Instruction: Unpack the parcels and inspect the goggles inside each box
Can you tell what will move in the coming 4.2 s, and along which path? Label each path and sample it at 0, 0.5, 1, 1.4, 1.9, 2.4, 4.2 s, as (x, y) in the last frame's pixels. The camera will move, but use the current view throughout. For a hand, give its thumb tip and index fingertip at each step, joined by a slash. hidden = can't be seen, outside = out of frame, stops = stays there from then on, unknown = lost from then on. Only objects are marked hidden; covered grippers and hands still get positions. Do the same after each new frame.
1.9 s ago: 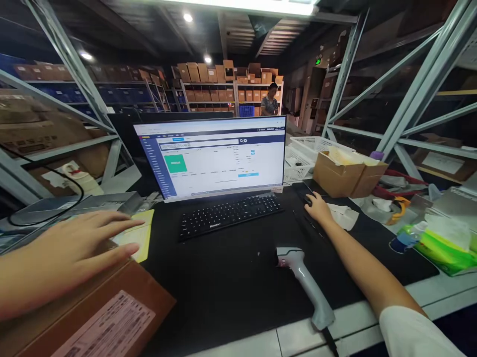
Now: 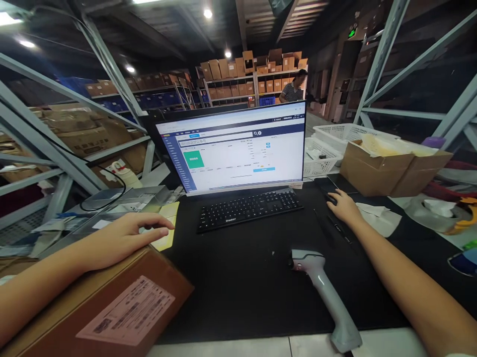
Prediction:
small brown cardboard parcel with shipping label: (119, 302) (119, 302) (129, 274) (170, 267) (192, 288) (229, 253) (223, 250)
gray handheld barcode scanner: (323, 291) (323, 291) (323, 286) (292, 303) (292, 303) (292, 303) (397, 259)
left hand: (172, 227)/(174, 230) outside (120, 308)/(83, 279) (160, 293)/(186, 212) (117, 327)/(127, 276) (203, 255)/(220, 232) (196, 251)/(215, 238)
right hand: (328, 201)/(328, 193) (336, 196)/(337, 188) (325, 291)/(335, 282) (288, 305)/(280, 258) (248, 334)/(260, 231) unknown

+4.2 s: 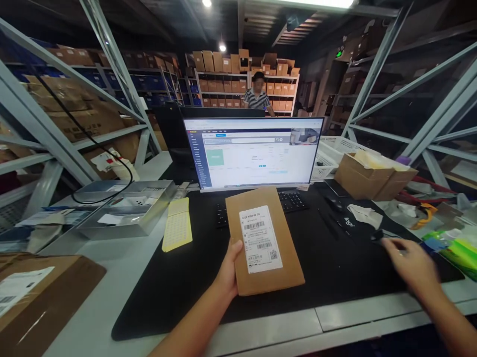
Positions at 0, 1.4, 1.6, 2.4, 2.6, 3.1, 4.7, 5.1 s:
small brown cardboard parcel with shipping label: (263, 240) (212, 202) (174, 192) (166, 192) (164, 192) (171, 193) hidden (181, 200)
gray handheld barcode scanner: (391, 243) (404, 255) stops
left hand: (244, 240)/(246, 231) (177, 221)/(194, 208) (148, 221)/(168, 203) unknown
right hand: (377, 241)/(377, 245) (330, 203)/(331, 195) (331, 204)/(333, 195) (329, 203)/(328, 196) stops

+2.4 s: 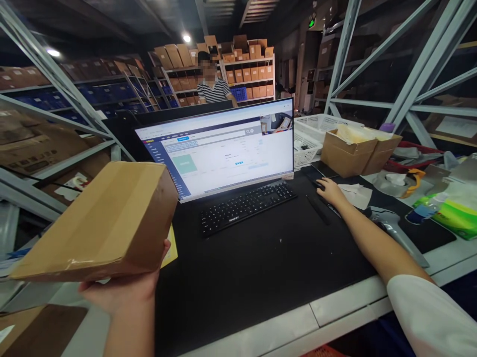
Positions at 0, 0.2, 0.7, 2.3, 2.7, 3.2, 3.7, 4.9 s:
small brown cardboard parcel with shipping label: (113, 223) (110, 223) (123, 222) hidden (142, 225) (146, 227) (153, 226) hidden

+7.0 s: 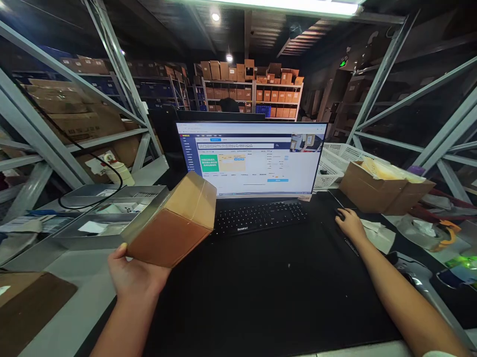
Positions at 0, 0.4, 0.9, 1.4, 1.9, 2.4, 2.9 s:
small brown cardboard parcel with shipping label: (175, 222) (183, 221) (181, 222) (187, 222) (190, 222) (188, 221) (199, 225)
slim black utility knife: (351, 246) (351, 246) (351, 246) (351, 246) (349, 241) (339, 226) (337, 218)
left hand: (134, 243)/(146, 231) (135, 244)/(148, 232) (135, 244)/(149, 230) (139, 245)/(153, 231) (148, 241)/(161, 231) (149, 243)/(159, 227) (159, 245)/(164, 231)
right hand: (338, 216)/(338, 209) (338, 216)/(338, 209) (338, 216)/(338, 209) (338, 214)/(340, 207) (343, 234)/(345, 237) (337, 229)/(337, 231) (342, 227)/(337, 229)

